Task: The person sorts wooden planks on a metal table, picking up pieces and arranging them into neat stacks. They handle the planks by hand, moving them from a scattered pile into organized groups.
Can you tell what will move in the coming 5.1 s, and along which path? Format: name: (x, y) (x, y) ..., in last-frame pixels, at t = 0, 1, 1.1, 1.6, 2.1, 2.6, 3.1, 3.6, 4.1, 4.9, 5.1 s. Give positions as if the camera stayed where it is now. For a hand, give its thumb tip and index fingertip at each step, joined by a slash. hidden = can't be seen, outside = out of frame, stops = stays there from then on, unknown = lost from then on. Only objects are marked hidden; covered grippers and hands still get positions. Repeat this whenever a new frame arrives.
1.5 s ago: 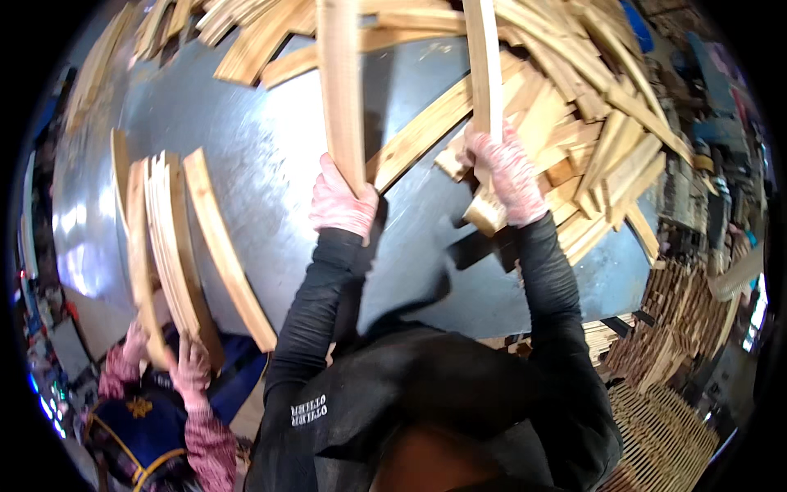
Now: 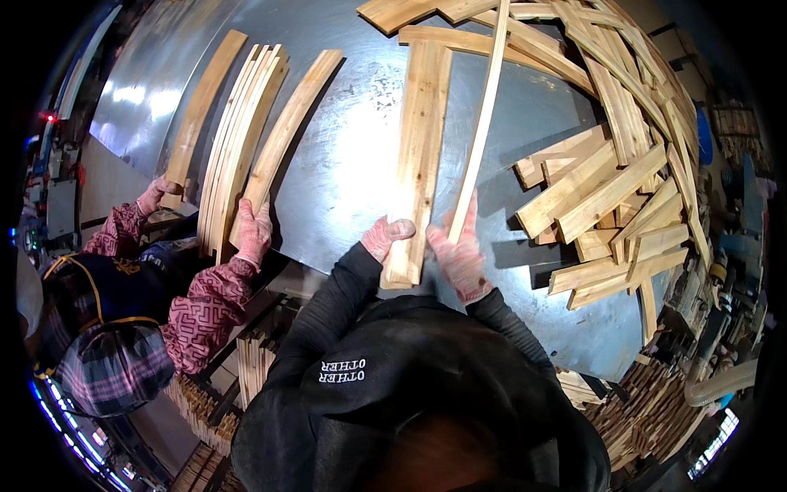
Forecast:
pale wooden plank: (409, 160) (250, 133) (243, 133) (242, 149) (242, 149) (242, 149) (242, 149) (242, 149) (242, 149) hidden hidden
pale wooden plank: (482, 123) (265, 134) (258, 135) (275, 146) (275, 146) (275, 146) (275, 146) (275, 146) (275, 146) hidden hidden
knotty wooden plank: (430, 160) (258, 133) (252, 133) (252, 151) (252, 151) (252, 151) (252, 151) (252, 151) (252, 151) hidden hidden
tan wooden plank: hidden hidden (565, 185) (482, 211) (438, 147) (449, 139) (456, 129) (431, 122) (401, 139) (340, 164) (362, 177)
light wooden plank: hidden hidden hidden (573, 183) (535, 141) (467, 160) (487, 128) (449, 96) (418, 122) (354, 162) (368, 174)
light wooden plank: hidden hidden hidden hidden hidden hidden (517, 118) (460, 139) (417, 153) (362, 174) (371, 176)
pale wooden plank: hidden hidden hidden hidden hidden hidden hidden hidden (617, 114) (372, 171) (375, 175)
left hand: (413, 224)/(420, 216) (267, 212)/(240, 197) (260, 215)/(230, 199) (487, 189)/(498, 209) (446, 139)/(446, 138) (476, 168)/(470, 160) (495, 158)/(489, 149) (447, 150)/(456, 156) (412, 164)/(419, 160) (359, 169)/(346, 160) (386, 174)/(345, 157)
right hand: (428, 228)/(452, 199) (479, 190)/(506, 164) (561, 167)/(608, 162) (514, 239)/(527, 203) (524, 138)/(536, 134) (595, 124)/(617, 110) (511, 106)/(534, 114) (457, 188)/(457, 184) (610, 148)/(638, 141) (367, 153)/(390, 152) (379, 163)/(380, 149)

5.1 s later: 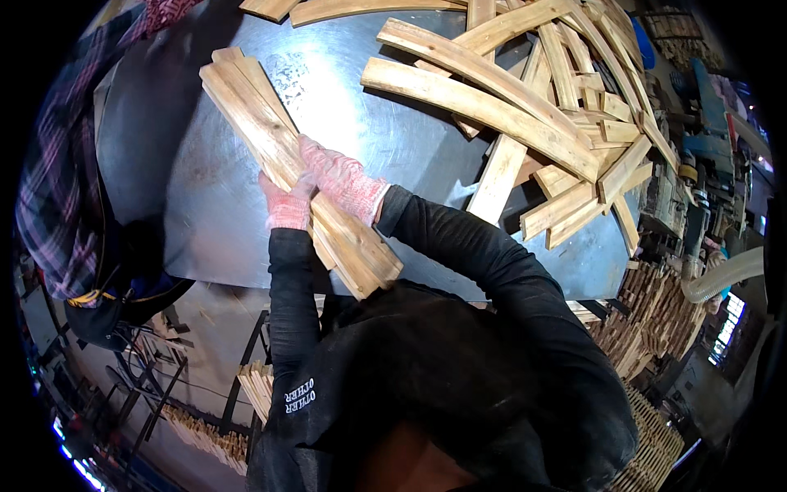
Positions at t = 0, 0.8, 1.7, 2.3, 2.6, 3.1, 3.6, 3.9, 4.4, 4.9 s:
tan wooden plank: (293, 178) (213, 151) (219, 176) stops
light wooden plank: (298, 175) (225, 152) (229, 175) stops
light wooden plank: (301, 175) (234, 154) (239, 176) stops
pale wooden plank: (305, 172) (243, 156) (249, 176) stops
wide pale plank: (480, 111) (475, 133) (329, 107) (333, 88) (343, 99) (356, 98) outside outside hidden hidden
reddish streaked plank: (486, 74) (486, 74) (473, 46) (421, 162) stops
knotty pinkish plank: hidden hidden (441, 201) (441, 201) (441, 201) (441, 201) (438, 215) (441, 217) (472, 173) (319, 154)
yellowish wooden plank: hidden hidden hidden (455, 21) (447, 7) (398, 68) outside hidden hidden hidden
left hand: (314, 170)/(269, 165) (254, 194)/(212, 164) (333, 168)/(333, 148) (328, 139)/(327, 120) (342, 142)/(343, 127) (363, 156)/(351, 138) (332, 8)/(313, 2) outside (400, 245)/(376, 204) (300, 256)/(283, 247)
right hand: (302, 163)/(300, 146) (487, 132)/(468, 101) (491, 56)/(497, 16) (437, 52)/(479, 29) (435, 69)/(451, 43) (400, 118)/(410, 91) (433, 163)/(427, 149) (416, 199)/(416, 159) (438, 187)/(400, 174) (313, 186)/(327, 160)

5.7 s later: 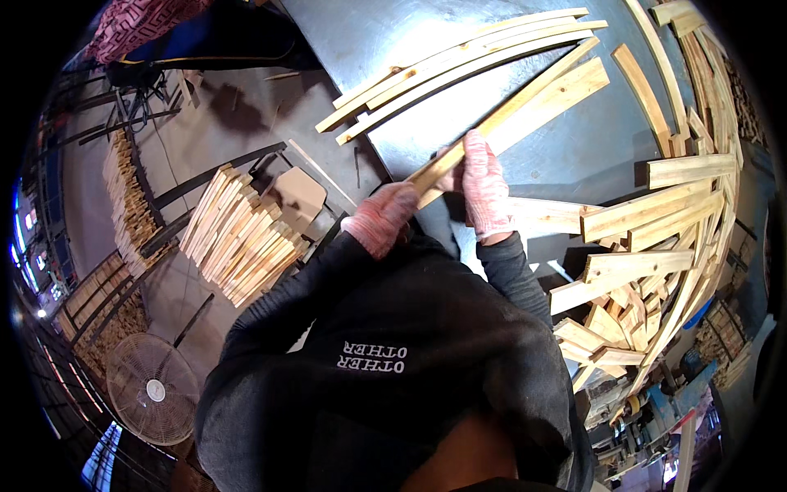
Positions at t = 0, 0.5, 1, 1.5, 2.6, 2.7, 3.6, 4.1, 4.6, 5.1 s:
knotty pinkish plank: (504, 113) (439, 52) outside outside outside outside hidden hidden hidden hidden
knotty yellow plank: (535, 113) (507, 127) (507, 127) (507, 127) (507, 127) (507, 127) (507, 127) (507, 127) (507, 127) (496, 105)
tan wooden plank: hidden (599, 194) (469, 68) (419, 66) (464, 34) (416, 42) (416, 42) (416, 42) (420, 47) (477, 37)
long knotty plank: hidden hidden hidden hidden (635, 161) (613, 194) outside outside outside hidden
pale wooden plank: hidden hidden hidden hidden hidden hidden (625, 195) (567, 114) (475, 94) (502, 60)
left hand: (412, 196)/(414, 196) (386, 82)/(383, 78) (348, 11)/(343, 8) (341, 50)/(330, 17) (439, 92)/(449, 41) (534, 70)/(548, 34) outside (354, 33)/outside (396, 92)/(367, 52) (423, 115)/(396, 62)
right hand: (463, 139)/(460, 143) (611, 238)/(586, 179) (612, 44)/(584, 25) (514, 24)/(549, 7) (620, 168)/(647, 144) (596, 193)/(613, 171) (564, 271)/(570, 254) (503, 163)/(496, 147) (401, 125)/(429, 122) (447, 116)/(503, 103)

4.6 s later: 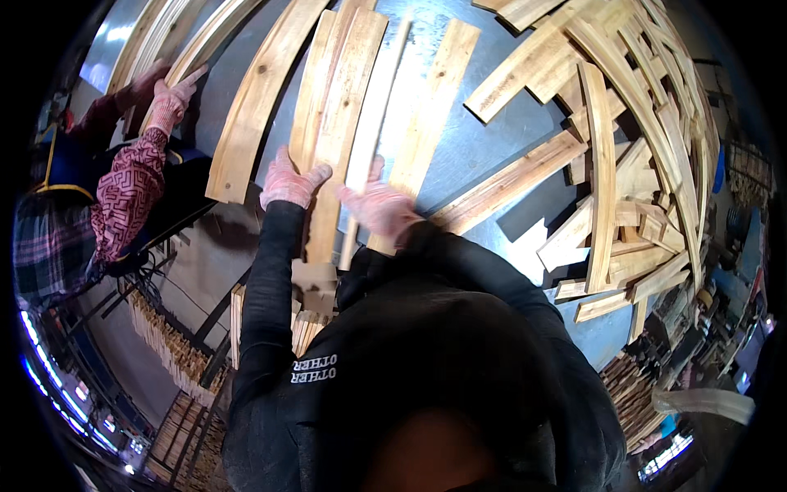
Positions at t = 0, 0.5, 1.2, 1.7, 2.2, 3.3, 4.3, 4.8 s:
knotty yellow plank: (424, 129) (403, 129) (459, 24) (401, 59) hidden hidden hidden hidden
tan wooden plank: (314, 123) (346, 87) (355, 79) (365, 51) (326, 99) stops
pale wooden plank: (375, 135) (370, 97) (383, 83) (386, 63) (347, 106) stops
wide knotty plank: (258, 98) (258, 98) (258, 98) (258, 98) (289, 64) (234, 72) (219, 78) (219, 78)
yellowish wooden plank: (523, 64) (523, 64) (523, 64) (549, 46) outside (264, 64) (233, 79) (233, 79)
pale wooden plank: hidden hidden hidden hidden hidden hidden (477, 79) (457, 105)
tan wooden plank: hidden hidden hidden hidden hidden hidden (529, 160) (479, 138)
left hand: (322, 169)/(282, 149) (351, 176)/(306, 146) (357, 168)/(312, 124) (375, 142)/(336, 94) (281, 126)/(244, 103) (254, 167)/(213, 127) (482, 119)/(485, 117) (458, 177)/(455, 157)
right hand: (342, 192)/(367, 172) (372, 163)/(410, 122) (481, 85)/(491, 72) (477, 68)/(539, 75) (497, 56)/outside (414, 34)/(434, 6) (505, 148)/(556, 137) (501, 138)/(493, 123)

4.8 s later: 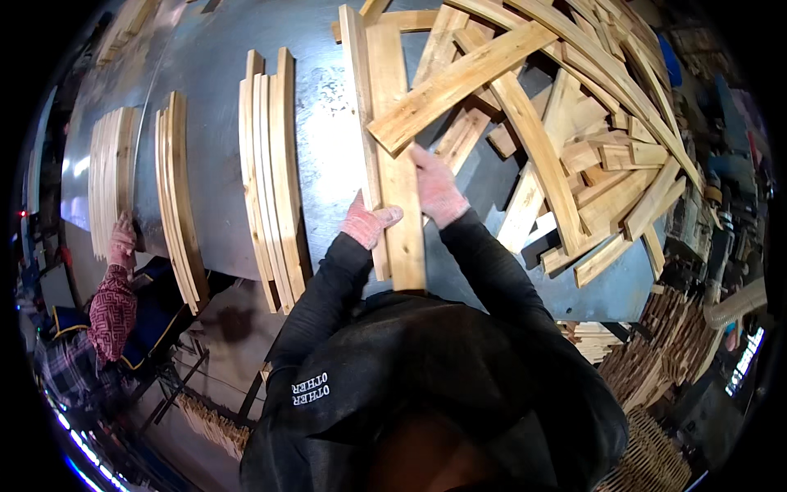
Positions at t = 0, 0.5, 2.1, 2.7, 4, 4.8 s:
pale wooden plank: (365, 141) (358, 125) (266, 185) (291, 201) stops
tan wooden plank: (397, 160) (380, 125) (282, 182) (305, 197) stops
long pale plank: hidden hidden outside (336, 27) (347, 189) (327, 192)
light wooden plank: hidden hidden hidden hidden (358, 166) (373, 182)
left hand: (392, 205)/(385, 187) (428, 213)/(379, 178) (293, 258)/(249, 244) (372, 38)/(347, 65) (366, 254)/(349, 242) (333, 259)/(344, 258)
right hand: (410, 152)/(401, 141) (405, 116)/(395, 112) (462, 27)/(470, 1) (459, 144)/(457, 106) (341, 176)/(365, 147) (373, 180)/(364, 169)

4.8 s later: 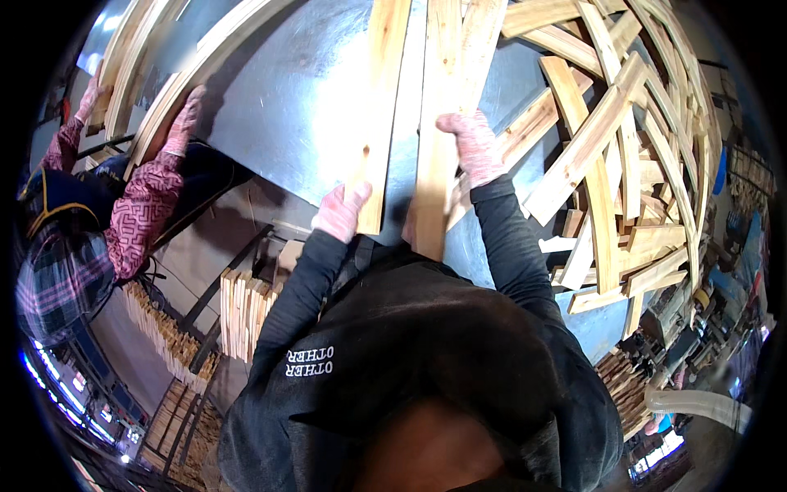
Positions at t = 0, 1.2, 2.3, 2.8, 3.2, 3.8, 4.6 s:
long pale plank: (381, 111) (248, 72) hidden hidden hidden hidden hidden
light wooden plank: (439, 123) (257, 74) hidden hidden hidden hidden hidden
wide tan plank: hidden hidden (451, 72) (409, 93) (402, 99) (286, 75) (305, 77)
pale wooden plank: hidden (584, 73) (605, 122) (452, 113) (416, 101) (302, 79) (319, 82)
bunch of wooden planks: hidden hidden (621, 171) (537, 105) (537, 105) (530, 134) (576, 161)
left hand: (353, 182)/(363, 187) (282, 137)/(255, 107) (414, 109)/(450, 122) (407, 159)/(409, 150) (422, 168)/(406, 138) (289, 151)/(275, 135) (432, 159)/(421, 106)
right hand: (440, 121)/(433, 106) (571, 93)/(611, 71) (627, 140)/(599, 114) (445, 106)/(452, 95) (425, 83)/(444, 73) (531, 172)/(519, 157) (529, 230)/(533, 214)

